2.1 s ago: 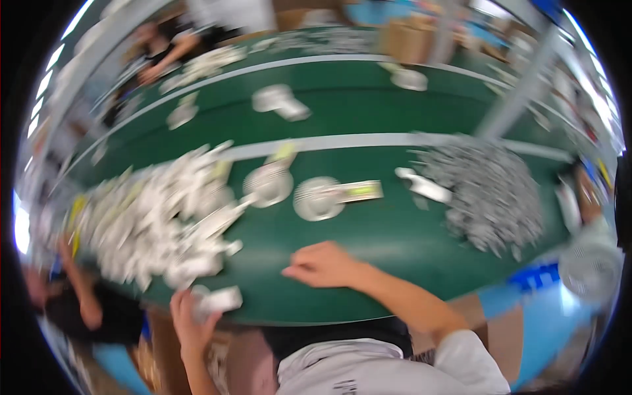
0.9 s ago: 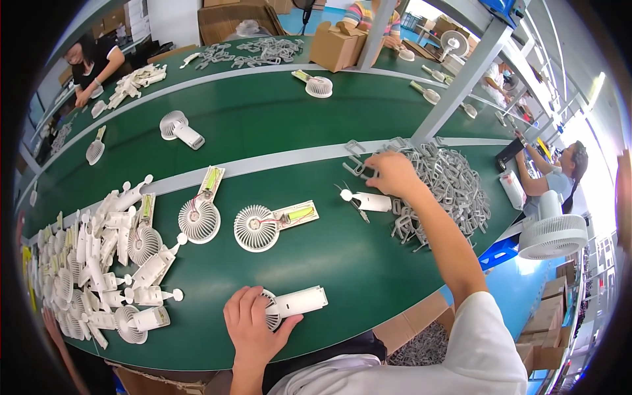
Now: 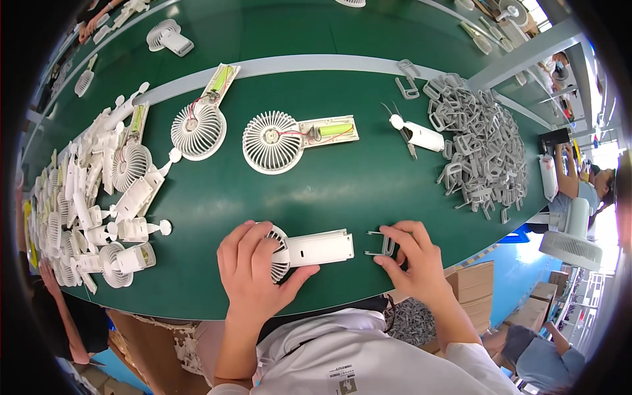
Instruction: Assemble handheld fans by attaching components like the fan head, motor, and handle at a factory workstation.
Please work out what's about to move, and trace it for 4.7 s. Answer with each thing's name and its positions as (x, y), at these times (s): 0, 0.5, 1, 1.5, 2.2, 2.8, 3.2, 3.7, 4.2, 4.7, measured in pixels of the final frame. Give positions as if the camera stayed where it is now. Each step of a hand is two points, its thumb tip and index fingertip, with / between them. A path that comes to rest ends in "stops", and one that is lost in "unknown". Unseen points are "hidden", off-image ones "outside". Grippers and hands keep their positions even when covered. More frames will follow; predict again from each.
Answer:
white handheld fan: (304, 251) (307, 250) (293, 254) (294, 255) (311, 246) (312, 250) (294, 269) (294, 285) (298, 277) (319, 280)
gray plastic clip: (382, 244) (365, 242) (351, 245) hidden hidden hidden hidden hidden (365, 283) (382, 320)
left hand: (312, 262)/(275, 241) (312, 266)/(290, 236) (305, 268)/(285, 238) (308, 268)/(300, 236) (311, 268)/(311, 243) (309, 269)/(313, 241) (293, 292)/(251, 242) (297, 293)/(259, 266) (289, 293)/(263, 236) (278, 312)/(274, 226)
right hand: (380, 261)/(383, 227) (361, 261)/(356, 230) (352, 268)/(347, 221) (330, 267)/(322, 237) (333, 263)/(325, 238) (332, 263)/(326, 239) (311, 281)/(314, 252) (305, 290)/(308, 265) (335, 298)/(331, 271) (367, 294)/(341, 302)

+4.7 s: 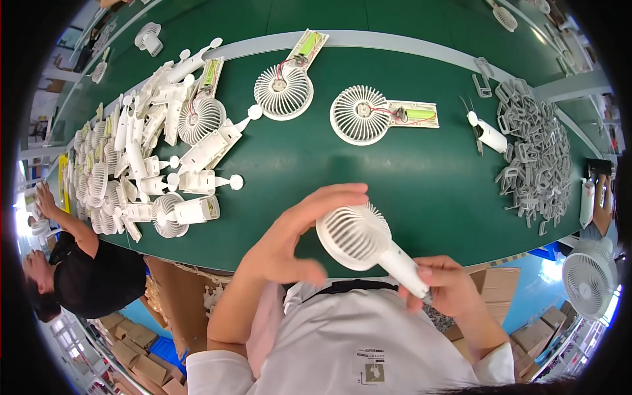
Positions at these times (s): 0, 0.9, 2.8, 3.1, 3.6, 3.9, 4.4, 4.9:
white handheld fan: (375, 249) (344, 211) outside stops
gray plastic clip: (427, 296) hidden outside stops
white handheld fan: hidden outside (334, 201) (331, 198) (333, 202) (332, 202) (338, 197) (351, 197)
gray plastic clip: (484, 67) (484, 67) (417, 174) (408, 207) (412, 186) (408, 206) (388, 209) (398, 208)
left hand: (349, 275)/(358, 194) (362, 218)/(333, 190) (305, 240)/(316, 192) (331, 224)/(326, 190) (347, 221)/(338, 197) (349, 221)/(337, 198) (350, 219)/(341, 195) (355, 219)/(349, 192)
right hand: (422, 269)/(395, 273) (345, 248)/(355, 214) (415, 181)/(420, 144) (409, 223)/(413, 196) (426, 203)/(436, 166) (406, 223)/(406, 191) (378, 229)/(375, 198) (499, 128)/(495, 106)

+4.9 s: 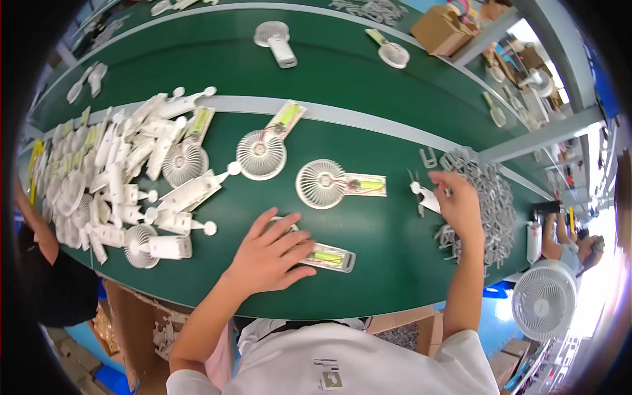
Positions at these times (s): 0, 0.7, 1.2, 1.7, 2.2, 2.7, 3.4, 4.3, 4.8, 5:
white handheld fan: (311, 251) (316, 260) (312, 262) (314, 266) (310, 266) (307, 267) (308, 267) (315, 261) (318, 260) (322, 259)
gray plastic clip: (349, 262) (353, 295) (348, 299) (352, 301) (347, 303) (341, 307) (339, 309) hidden hidden hidden
white fan handle cover: (430, 199) (373, 252) (350, 258) (349, 252) (344, 230) (346, 218) (319, 219) (345, 264) (344, 268) (339, 266)
left hand: (311, 270)/(308, 247) (313, 274)/(312, 255) (313, 273)/(316, 260) (308, 286)/(325, 269) (303, 281)/(329, 266) (305, 278)/(330, 269) (305, 281)/(328, 272) (313, 284)/(333, 262) (313, 284)/(330, 267) (317, 290)/(324, 274)
right hand: (441, 192)/(439, 174) (354, 267)/(343, 252) (331, 273)/(334, 261) (334, 268)/(338, 253) (320, 257)/(334, 238) (321, 248)/(333, 229) (319, 246)/(316, 218) (338, 278)/(326, 252) (335, 288)/(321, 257) (336, 286)/(321, 252)

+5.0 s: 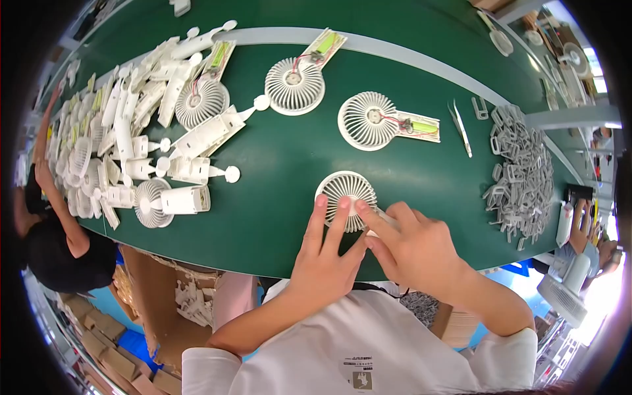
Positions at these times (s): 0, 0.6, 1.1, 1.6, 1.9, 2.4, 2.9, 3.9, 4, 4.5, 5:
white handheld fan: (367, 212) (368, 215) (371, 215) (373, 220) (356, 245) (362, 250) (353, 249) (349, 223) (353, 231) (358, 230) outside
gray plastic clip: hidden hidden hidden hidden (416, 258) (424, 269) hidden hidden hidden (369, 321) (380, 7)
white fan handle cover: (381, 220) (384, 229) (390, 226) (387, 229) (372, 246) (398, 260) (377, 246) (366, 255) (367, 268) (367, 270) (370, 5)
left hand: (355, 248)/(364, 230) (363, 237)/(376, 219) (358, 228)/(366, 215) (362, 242)/(385, 217) (348, 251)/(338, 210) (380, 267)/(395, 243) (357, 275)/(341, 226) (265, 167)/(336, 138) (272, 173)/(351, 142) (282, 161)/(370, 140) (292, 180)/(367, 171)
right hand: (377, 244)/(364, 203) (379, 245)/(385, 218) (379, 239)/(383, 215) (382, 242)/(390, 220) (386, 272)/(396, 242) (390, 270)/(405, 246) (378, 257)/(384, 215) (358, 277)/(380, 241) (350, 297)/(373, 250) (374, 294)/(357, 275) (373, 0)/(369, 14)

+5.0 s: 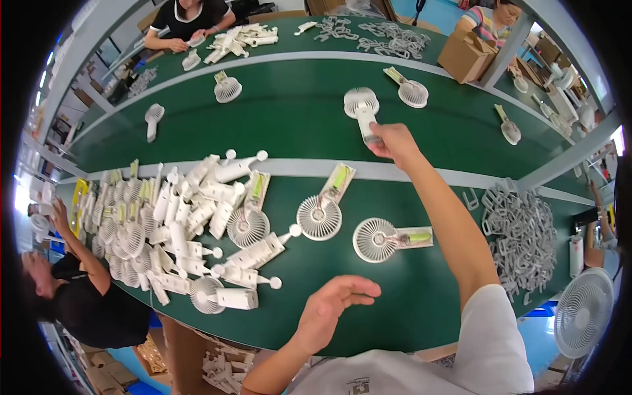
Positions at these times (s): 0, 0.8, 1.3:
white handheld fan: (364, 114) (329, 99) (329, 99)
gray plastic clip: (373, 141) (356, 133) (345, 127)
white fan handle cover: (367, 124) (328, 111) (328, 111)
gray plastic clip: (470, 199) (466, 199) (416, 278)
white fan with exposed battery: (407, 88) (394, 105) (353, 294)
left hand: (320, 302)/(369, 283) (410, 110)/(389, 93) (329, 328)/(349, 302)
right hand: (369, 121)/(368, 133) (461, 214)/(465, 202) (414, 299)/(416, 272)

